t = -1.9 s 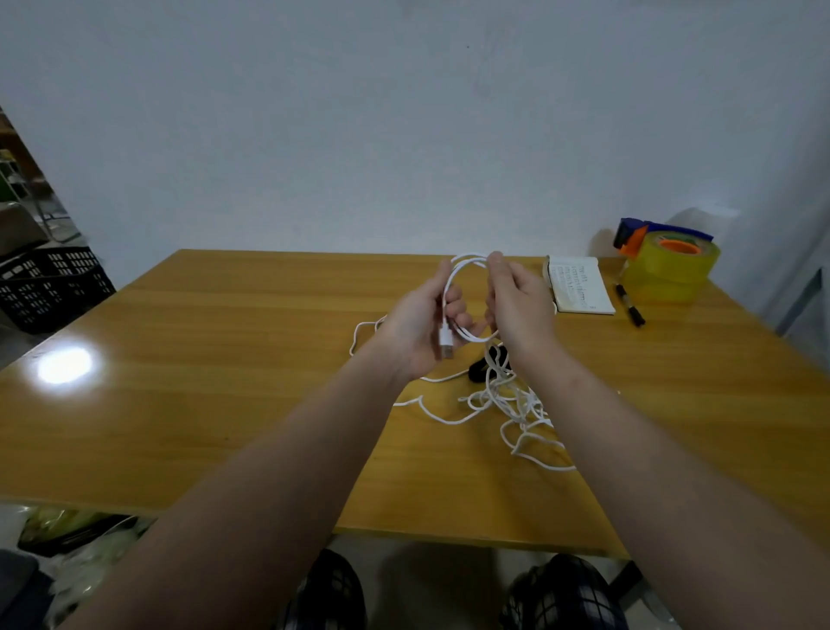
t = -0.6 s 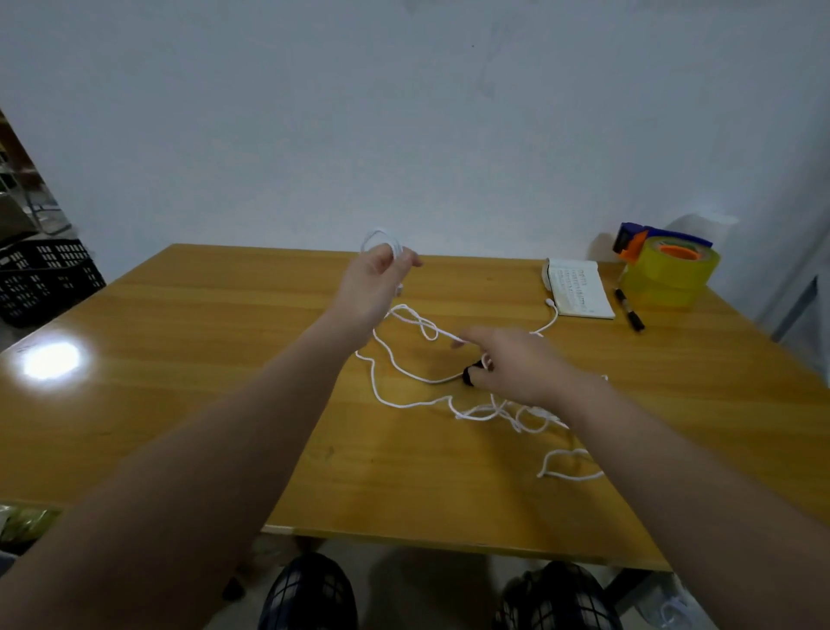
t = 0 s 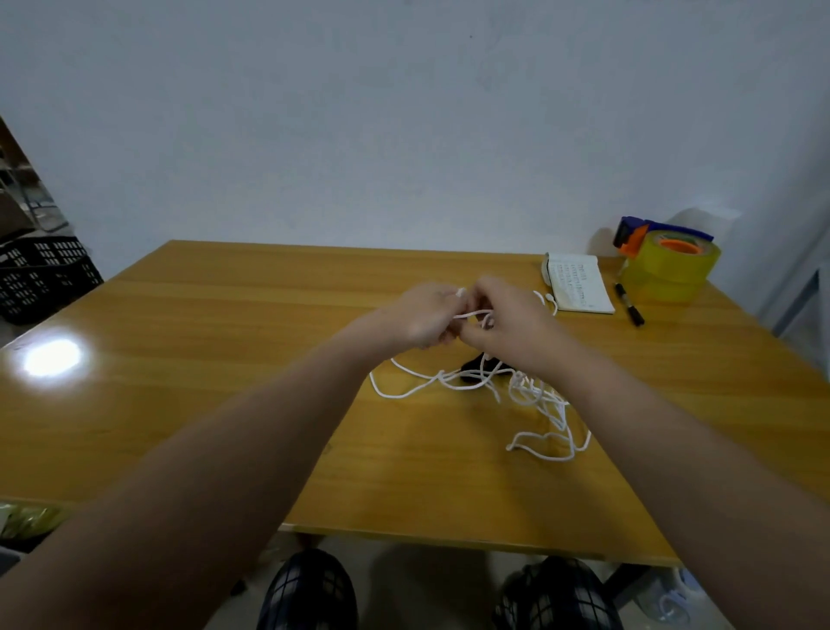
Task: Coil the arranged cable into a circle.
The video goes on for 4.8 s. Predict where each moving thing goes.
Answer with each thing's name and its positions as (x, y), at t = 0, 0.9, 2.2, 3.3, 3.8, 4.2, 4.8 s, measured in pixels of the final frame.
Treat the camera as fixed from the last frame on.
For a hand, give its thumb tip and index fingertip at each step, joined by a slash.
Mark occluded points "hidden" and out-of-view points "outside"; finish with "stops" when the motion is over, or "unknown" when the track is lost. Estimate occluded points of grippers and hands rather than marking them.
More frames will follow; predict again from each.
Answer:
white USB cable: (490, 374) (511, 387) (496, 374) (494, 372) (494, 366) (469, 359) (498, 371)
left hand: (465, 297)/(461, 322) (423, 258)/(430, 268) (467, 247)/(473, 280) (479, 277)/(467, 322) (423, 239)/(419, 259) (413, 237)/(424, 252) (472, 275)/(466, 302)
right hand: (452, 321)/(466, 312) (500, 335)/(503, 326) (497, 262)/(514, 300) (481, 256)/(504, 308) (485, 315)/(467, 299) (464, 338)/(448, 334) (471, 322)/(461, 331)

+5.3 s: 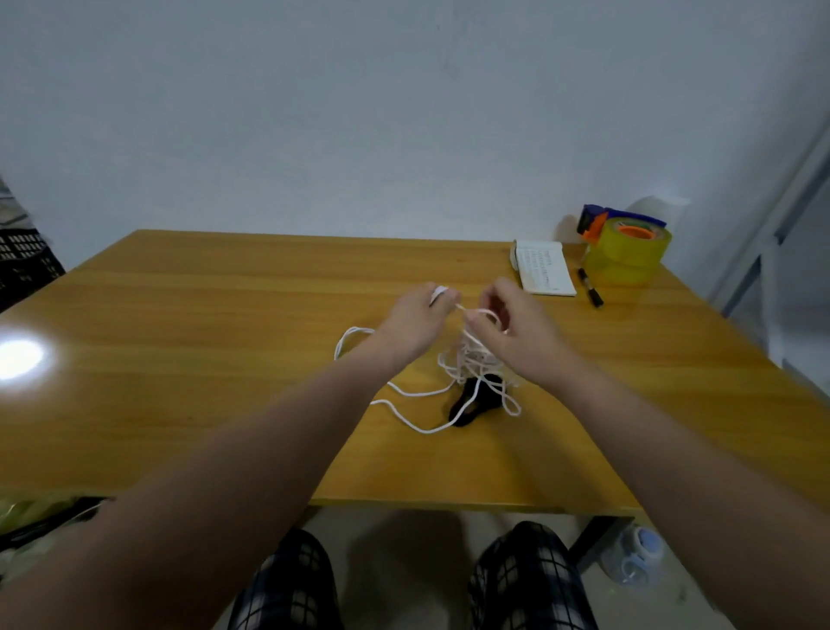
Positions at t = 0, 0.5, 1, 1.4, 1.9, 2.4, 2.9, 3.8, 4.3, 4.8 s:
white USB cable: (464, 364) (413, 345) (411, 347) (400, 336) (437, 295) (441, 346) (440, 341) stops
black strap bundle: (477, 400) (473, 397) (430, 261) (423, 267) (410, 278) stops
left hand: (453, 289)/(447, 310) (371, 285)/(367, 307) (386, 309)/(384, 323) (378, 290)/(380, 303) (337, 233)/(347, 249) (404, 223)/(402, 247) (302, 185)/(316, 215) (432, 194)/(427, 239) (425, 210)/(424, 251) (402, 206)/(410, 242)
right hand: (465, 308)/(482, 316) (471, 405)/(467, 397) (430, 264)/(428, 264) (371, 263)/(375, 283) (475, 257)/(478, 290) (434, 246)/(437, 246) (506, 286)/(503, 311) (437, 202)/(420, 242) (446, 226)/(431, 224) (417, 261)/(419, 254)

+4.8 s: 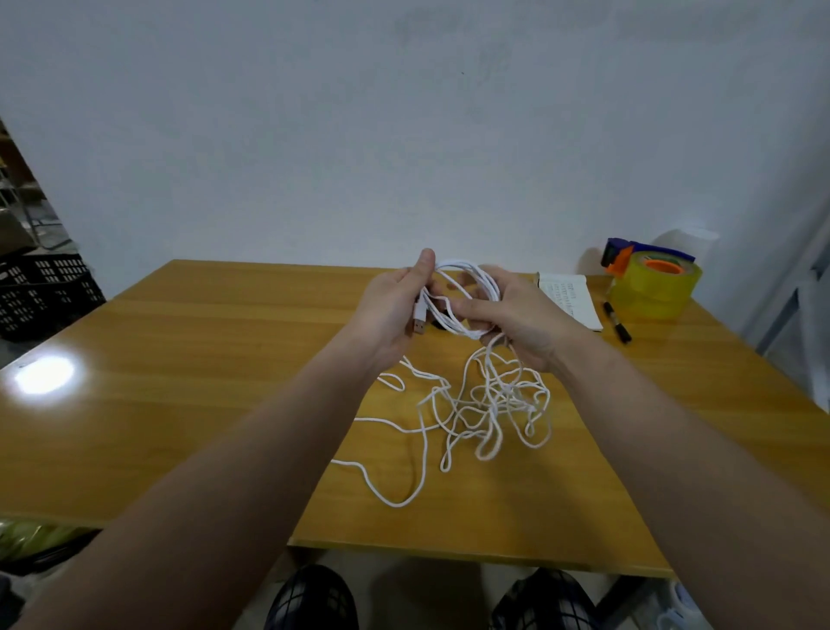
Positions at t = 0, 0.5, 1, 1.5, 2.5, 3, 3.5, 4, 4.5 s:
white USB cable: (475, 383) (463, 377) (462, 385) (462, 389) (456, 394) (455, 400) (453, 403) (443, 385) (424, 402)
left hand: (431, 250)/(439, 285) (434, 257)/(448, 298) (429, 274)/(432, 303) (446, 298)/(448, 324) (396, 272)/(395, 303) (380, 317)/(382, 334) (432, 280)/(443, 314) (393, 224)/(393, 259) (432, 273)/(429, 304)
right hand: (445, 303)/(447, 296) (485, 254)/(478, 276) (473, 263)/(472, 310) (453, 271)/(454, 310) (454, 319)/(455, 318) (562, 311)/(539, 292) (434, 332)/(456, 255) (454, 343)/(461, 369) (419, 398)/(433, 399)

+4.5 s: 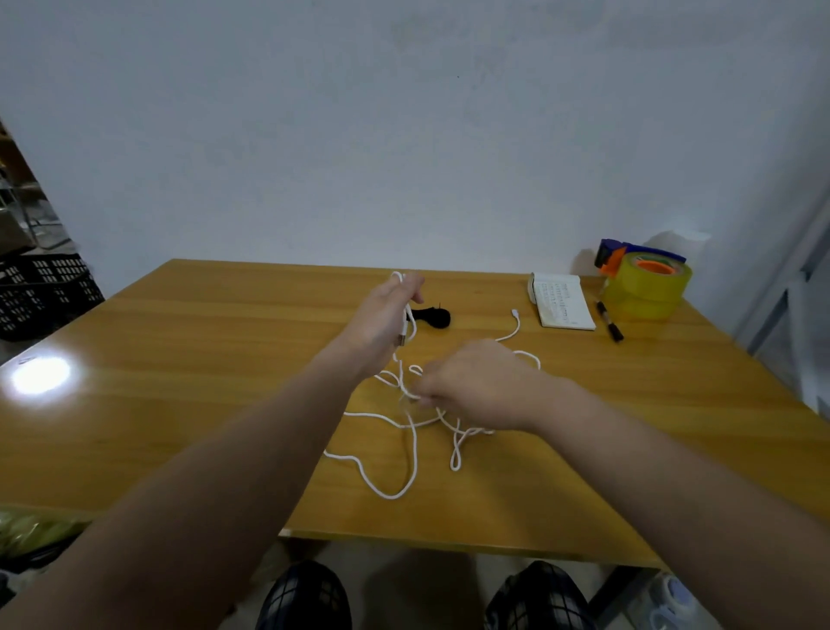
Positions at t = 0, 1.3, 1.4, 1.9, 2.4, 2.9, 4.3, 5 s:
white USB cable: (418, 396) (457, 393) (463, 390) (436, 388) (437, 392) (450, 397) (475, 407) (470, 407)
left hand: (426, 271)/(423, 302) (448, 295)/(430, 333) (453, 302)/(433, 348) (431, 257)/(436, 279) (422, 260)/(433, 281) (465, 306)/(459, 335) (452, 305)/(454, 329) (425, 308)/(396, 341)
right hand: (413, 392)/(427, 393) (520, 261)/(510, 284) (510, 270)/(500, 294) (436, 374)/(439, 369) (453, 355)/(407, 341) (444, 329)/(483, 300) (459, 331)/(463, 321) (516, 284)/(513, 308)

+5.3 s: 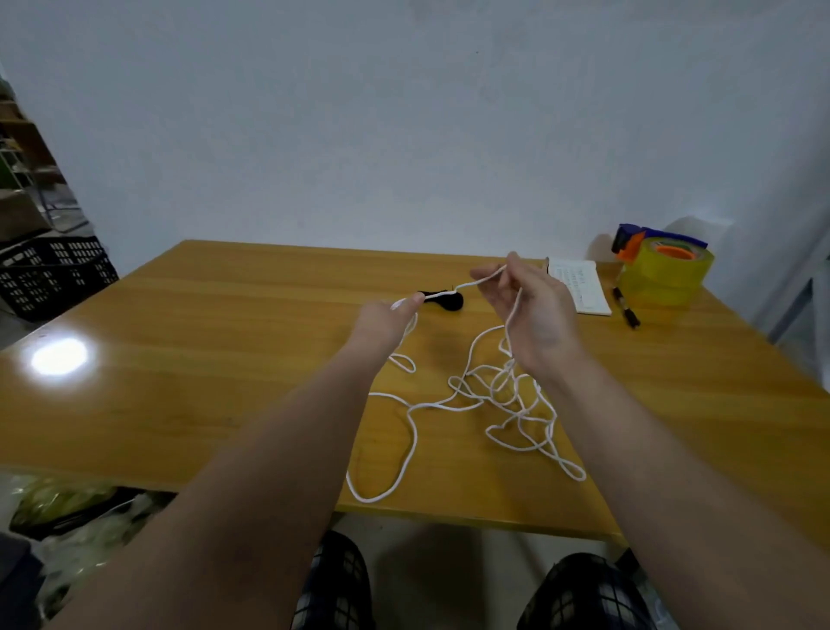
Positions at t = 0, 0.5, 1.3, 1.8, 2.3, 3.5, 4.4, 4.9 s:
white USB cable: (473, 383) (471, 385) (474, 386) (501, 431) (494, 422) (495, 405) (478, 378) (458, 397)
left hand: (420, 292)/(401, 327) (439, 279)/(410, 316) (415, 225)/(426, 247) (443, 260)/(445, 277) (482, 294)/(482, 323) (442, 281)/(426, 312) (489, 289)/(452, 318) (425, 234)/(451, 237)
right hand: (503, 257)/(502, 284) (497, 292)/(496, 298) (504, 310)/(488, 317) (463, 345)/(443, 344) (469, 311)/(502, 296) (491, 306)/(494, 313) (529, 269)/(557, 316) (466, 368)/(450, 331)

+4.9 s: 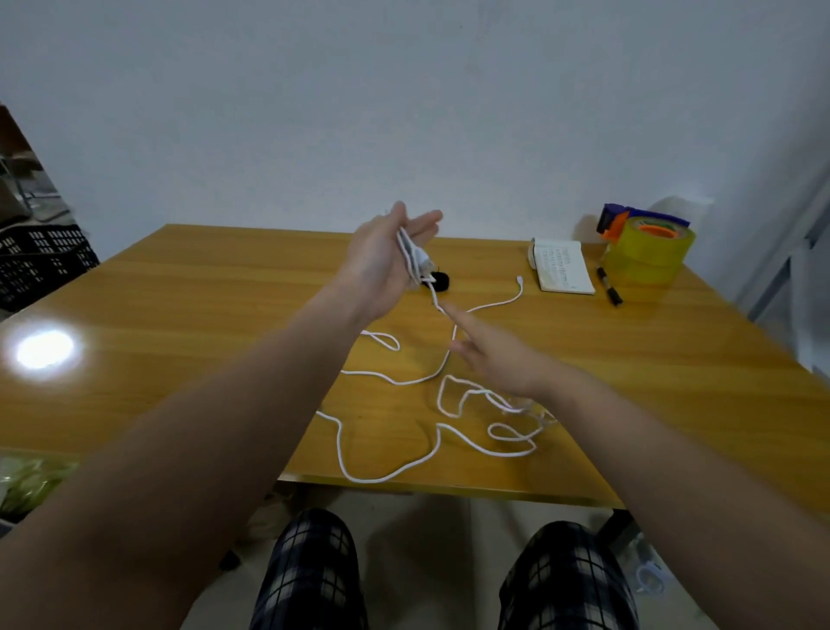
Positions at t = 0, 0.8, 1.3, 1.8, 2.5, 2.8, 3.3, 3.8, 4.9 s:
white USB cable: (441, 370) (447, 358) (459, 347) (453, 346) (443, 356) (407, 329) (445, 351) (431, 343) (454, 342)
left hand: (406, 208)/(431, 211) (453, 268)/(459, 281) (492, 299)/(449, 309) (438, 250)/(423, 269) (431, 274)/(408, 308) (360, 296)/(345, 322) (381, 220)/(375, 244) (339, 190)/(347, 221) (456, 280)/(455, 310)
right hand: (448, 342)/(433, 307) (446, 299)/(442, 299) (467, 309)/(495, 309) (506, 296)/(501, 297) (483, 267)/(473, 267) (506, 228)/(489, 255) (522, 334)/(539, 328) (487, 284)/(483, 286) (474, 227)/(480, 254)

